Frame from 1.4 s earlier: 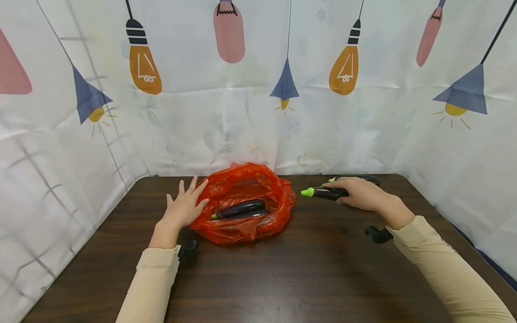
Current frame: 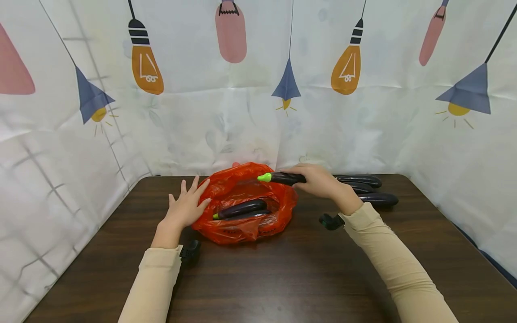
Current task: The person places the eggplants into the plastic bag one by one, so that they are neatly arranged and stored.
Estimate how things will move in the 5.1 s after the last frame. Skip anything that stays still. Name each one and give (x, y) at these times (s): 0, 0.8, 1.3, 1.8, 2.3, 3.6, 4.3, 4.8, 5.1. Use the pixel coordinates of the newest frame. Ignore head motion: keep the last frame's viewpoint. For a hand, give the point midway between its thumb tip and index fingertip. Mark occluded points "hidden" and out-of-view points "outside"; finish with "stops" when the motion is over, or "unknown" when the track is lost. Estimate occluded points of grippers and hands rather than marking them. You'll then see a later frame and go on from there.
dark purple eggplant with light green stem: (284, 179) (256, 186) (251, 188) (247, 190) (243, 191) (237, 198) (238, 201) stops
right hand: (279, 180) (252, 186) (246, 188) (241, 190) (236, 191) (231, 199) stops

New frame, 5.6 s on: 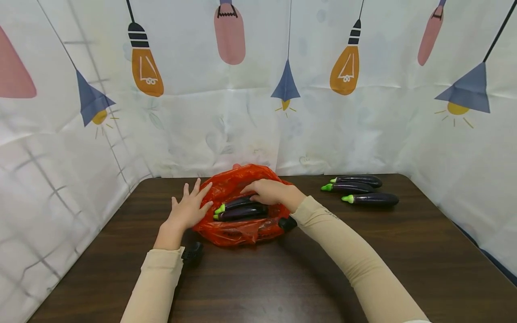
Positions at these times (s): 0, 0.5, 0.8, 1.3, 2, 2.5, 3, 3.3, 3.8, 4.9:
right hand: (236, 199) (243, 201) (251, 200) (268, 198) (292, 194) (312, 192) (328, 190) (336, 193) (346, 195) (360, 199)

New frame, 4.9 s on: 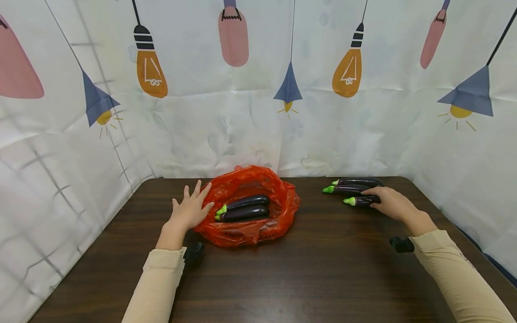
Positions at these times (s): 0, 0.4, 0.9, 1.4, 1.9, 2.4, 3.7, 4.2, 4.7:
dark purple eggplant with light green stem: (372, 201) (372, 201) (372, 201) (371, 202) (371, 202) (370, 197) (346, 187) (329, 184) (310, 182)
right hand: (361, 202) (364, 202) (367, 203) (368, 202) (368, 204) (367, 198) (341, 188) (325, 184) (304, 182)

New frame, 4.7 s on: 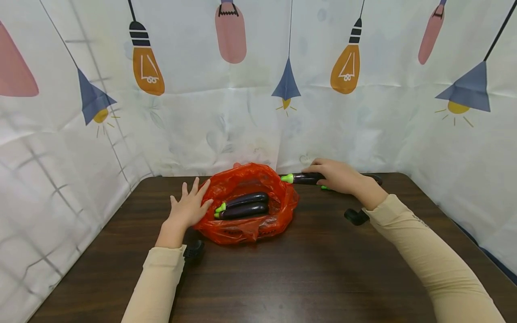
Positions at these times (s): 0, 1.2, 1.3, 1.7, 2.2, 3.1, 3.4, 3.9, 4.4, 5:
dark purple eggplant with light green stem: (309, 179) (263, 184) (260, 186) (251, 189) (244, 188) (240, 189) stops
right hand: (303, 179) (258, 184) (255, 185) (246, 188) (238, 188) (232, 186) (232, 187) (234, 189) stops

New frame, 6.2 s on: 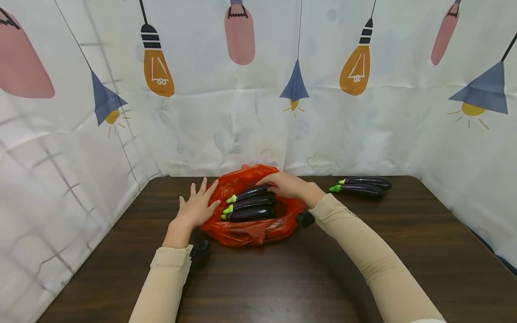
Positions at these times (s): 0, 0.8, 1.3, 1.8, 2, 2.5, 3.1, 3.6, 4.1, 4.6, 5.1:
right hand: (254, 189) (275, 188) (292, 189) (313, 186) (321, 185) (335, 185) (344, 187) (348, 188) (350, 189) stops

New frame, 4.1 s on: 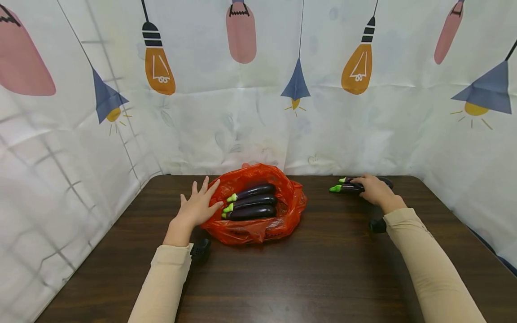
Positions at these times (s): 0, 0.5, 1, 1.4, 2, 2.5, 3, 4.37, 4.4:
dark purple eggplant with darker green stem: (357, 188) (356, 188) (358, 188) (358, 185) (349, 181) (336, 176) (323, 173) (271, 177) (270, 177)
right hand: (351, 189) (352, 189) (355, 189) (355, 186) (346, 181) (332, 177) (318, 174) (266, 177) (265, 177)

